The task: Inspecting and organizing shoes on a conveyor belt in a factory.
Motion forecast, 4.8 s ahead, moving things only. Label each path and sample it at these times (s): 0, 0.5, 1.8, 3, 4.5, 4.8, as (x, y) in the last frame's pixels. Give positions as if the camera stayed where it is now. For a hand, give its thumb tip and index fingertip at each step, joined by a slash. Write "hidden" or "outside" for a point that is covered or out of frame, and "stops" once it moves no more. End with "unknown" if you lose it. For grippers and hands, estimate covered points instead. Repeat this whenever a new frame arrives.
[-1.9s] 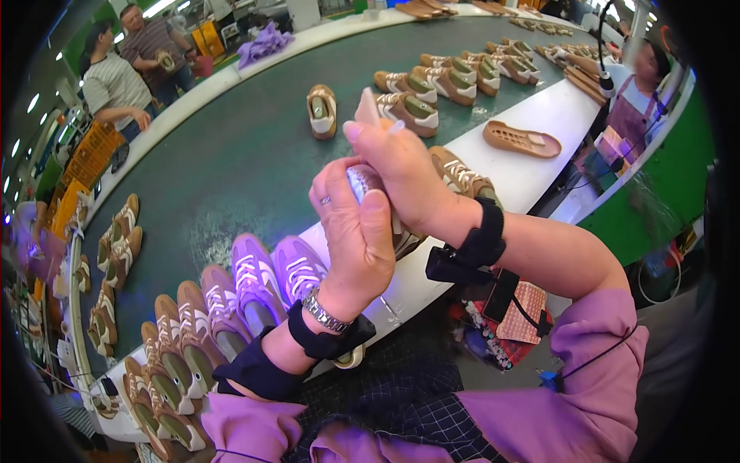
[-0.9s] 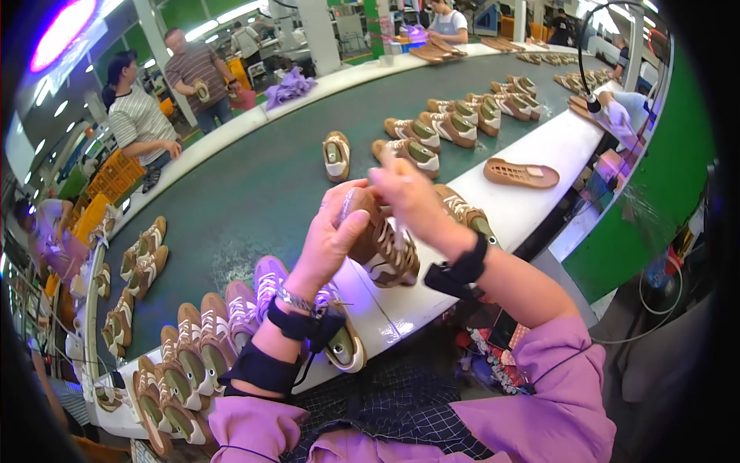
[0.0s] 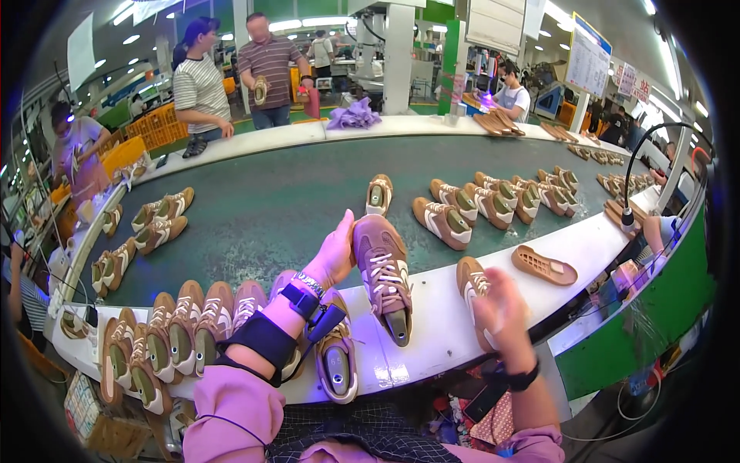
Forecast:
brown sneaker with white laces: (384, 275) (393, 276) (396, 275) (540, 266) (541, 276) (541, 276)
brown sneaker with white laces: (335, 351) (335, 351) (335, 351) (335, 351) (338, 328) (338, 329)
left hand: (350, 209)/(378, 221) (361, 209)/(393, 221) (362, 233)/(386, 233) (302, 348)/(291, 311) (183, 361)/(147, 339) (170, 394)/(144, 387)
right hand: (473, 301)/(489, 271) (412, 238)/(406, 230) (403, 290)/(420, 259) (525, 292)/(538, 266) (327, 348)/(353, 314) (332, 347)/(355, 312)

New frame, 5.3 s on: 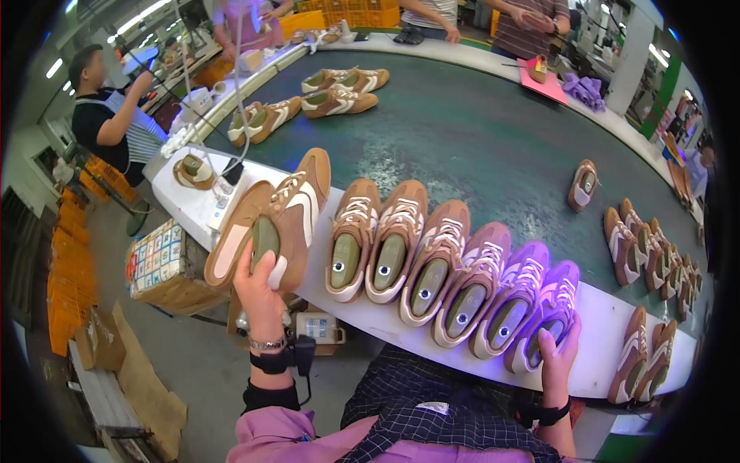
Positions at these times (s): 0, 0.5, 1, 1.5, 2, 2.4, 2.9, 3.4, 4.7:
brown sneaker with white laces: (583, 185) (583, 185) (583, 185) (576, 184) (623, 258) (603, 315) (617, 311) (607, 314) (604, 295)
brown sneaker with white laces: (546, 316) (543, 314) (535, 315) (535, 315) (535, 315) (535, 315) (535, 315) (537, 310) (598, 282)
brown sneaker with white laces: (291, 220) (314, 226) stops
left hand: (269, 257)/(260, 239) (386, 266)/(373, 219) (379, 255)/(364, 216) (397, 265)/(383, 226) (607, 260)/(595, 222) (620, 303)/(624, 283) (627, 291)/(631, 274) (564, 279)/(555, 267) (594, 259)/(589, 252)
right hand: (546, 332)/(570, 307) (530, 332)/(566, 308) (589, 229)/(595, 228) (573, 185)/(576, 190) (617, 313)/(620, 278) (579, 359)/(605, 311) (581, 352)/(621, 309) (580, 353)/(620, 311) (618, 322)/(602, 287)

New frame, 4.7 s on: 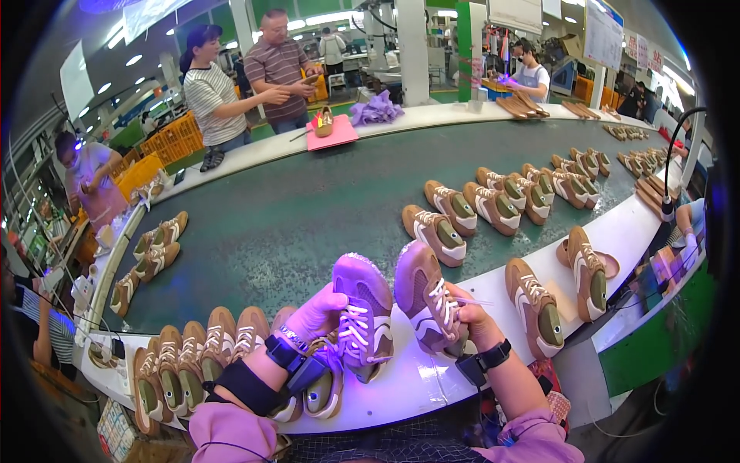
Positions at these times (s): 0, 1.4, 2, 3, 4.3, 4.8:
thin white stick: (472, 302) hidden hidden hidden (453, 333) hidden
brown sneaker with white laces: (429, 299) (426, 294) (420, 303) (408, 300) (422, 300) (441, 319)
brown sneaker with white laces: (363, 315) (372, 302) (359, 319) (287, 319) (290, 323) (331, 355)
left hand: (346, 298)/(370, 281) (361, 301)/(378, 286) (339, 294)/(369, 291) (266, 324)/(287, 309) (278, 332)/(290, 310) (298, 354)/(317, 322)
right hand: (458, 314)/(428, 291) (461, 292)/(429, 285) (459, 312)/(416, 299) (413, 300)/(396, 287) (420, 309)/(410, 290) (464, 313)/(432, 304)

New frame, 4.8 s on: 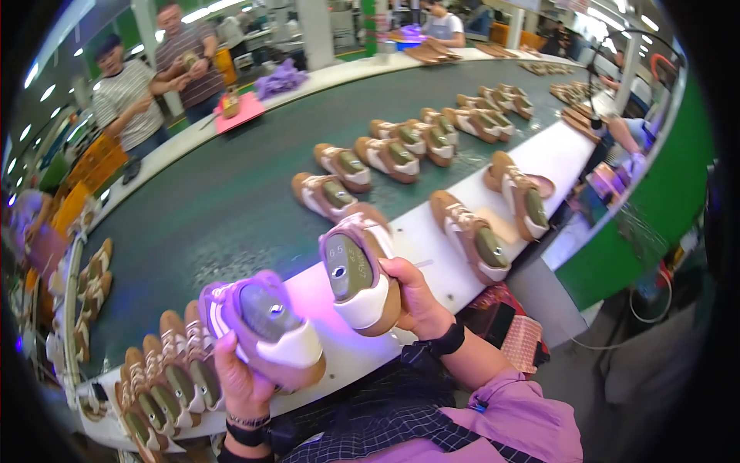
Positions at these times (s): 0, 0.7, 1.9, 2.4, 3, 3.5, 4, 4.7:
thin white stick: hidden hidden hidden (478, 251) (380, 284) hidden hidden hidden
brown sneaker with white laces: (360, 269) (436, 230) (445, 231) stops
brown sneaker with white laces: (261, 328) (335, 328) (325, 308) (326, 302) (327, 312) stops
brown sneaker with white laces: (324, 197) (324, 197) (356, 212) (384, 252) (243, 279) (232, 268) (237, 282) (246, 312)
brown sneaker with white laces: (342, 167) (342, 167) (342, 167) (342, 167) (342, 167) (342, 167) (330, 171) (359, 254)
left hand: (230, 333)/(243, 298) (318, 328)/(339, 313) (319, 320)/(305, 304) (312, 319)/(291, 300) (202, 282)/(259, 254) (198, 276)/(255, 251) (201, 294)/(267, 271) (232, 310)/(292, 322)
right hand: (384, 258)/(352, 256) (445, 261)/(442, 242) (393, 216)/(389, 213) (432, 261)/(432, 249) (355, 288)/(367, 253) (358, 204)/(362, 209) (333, 181)/(344, 176) (419, 280)/(363, 229)

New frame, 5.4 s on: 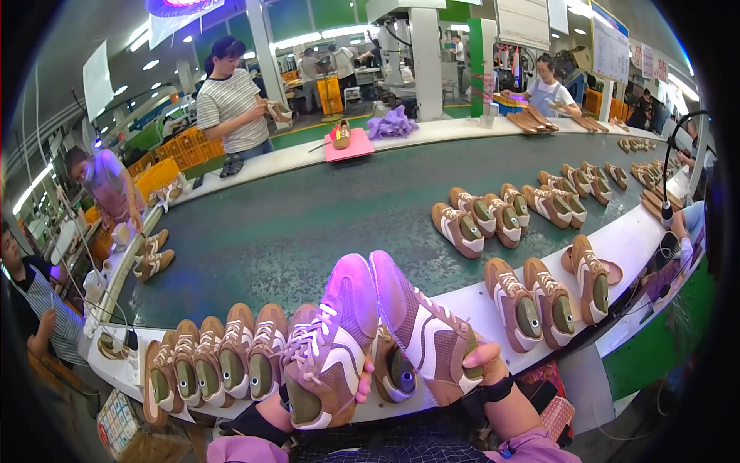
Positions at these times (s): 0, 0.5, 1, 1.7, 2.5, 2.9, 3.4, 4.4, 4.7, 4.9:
brown sneaker with white laces: (333, 339) (336, 340) (341, 337) (369, 332) (363, 333) (362, 341) (368, 357) stops
brown sneaker with white laces: (425, 329) (430, 321) (421, 304) (432, 301) (431, 314) (440, 322) (403, 282) (437, 318) (424, 300) (418, 295)
left hand: (332, 343)/(368, 367) (329, 340)/(369, 367) (302, 326)/(377, 348) (345, 349)/(372, 321) (353, 330)/(371, 317) (353, 340)/(328, 315) (416, 306)/(381, 254) (412, 364)/(425, 281) (409, 342)/(419, 277) (410, 338)/(411, 275)
right hand: (473, 361)/(429, 317) (473, 363)/(449, 315) (441, 356)/(466, 323) (437, 359)/(464, 319) (451, 363)/(454, 323) (480, 356)/(451, 311) (471, 279)/(435, 272) (415, 255)/(404, 268) (405, 241)/(392, 256) (401, 242)/(391, 256)

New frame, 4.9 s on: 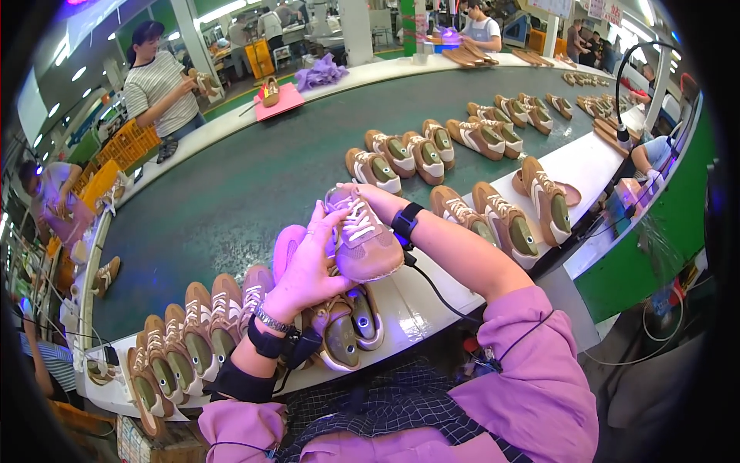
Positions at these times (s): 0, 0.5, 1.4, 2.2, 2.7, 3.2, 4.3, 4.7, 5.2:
brown sneaker with white laces: (363, 234) (341, 224) (287, 213) (272, 198) (314, 196) (386, 231) (395, 264) (380, 278) (380, 276)
left hand: (361, 280)/(349, 212) (341, 266)/(322, 206) (283, 249)/(254, 221) (261, 236)/(238, 202) (234, 161)/(259, 155) (341, 133)/(363, 160) (298, 291)/(308, 268) (288, 297)/(308, 255) (288, 294)/(311, 256)
right hand: (339, 183)/(331, 199) (331, 175)/(324, 191) (276, 174)/(269, 186) (311, 158)/(299, 168) (377, 244)/(375, 228) (430, 305)/(398, 234) (432, 300)/(395, 253) (425, 318)/(384, 271) (422, 316)/(380, 272)

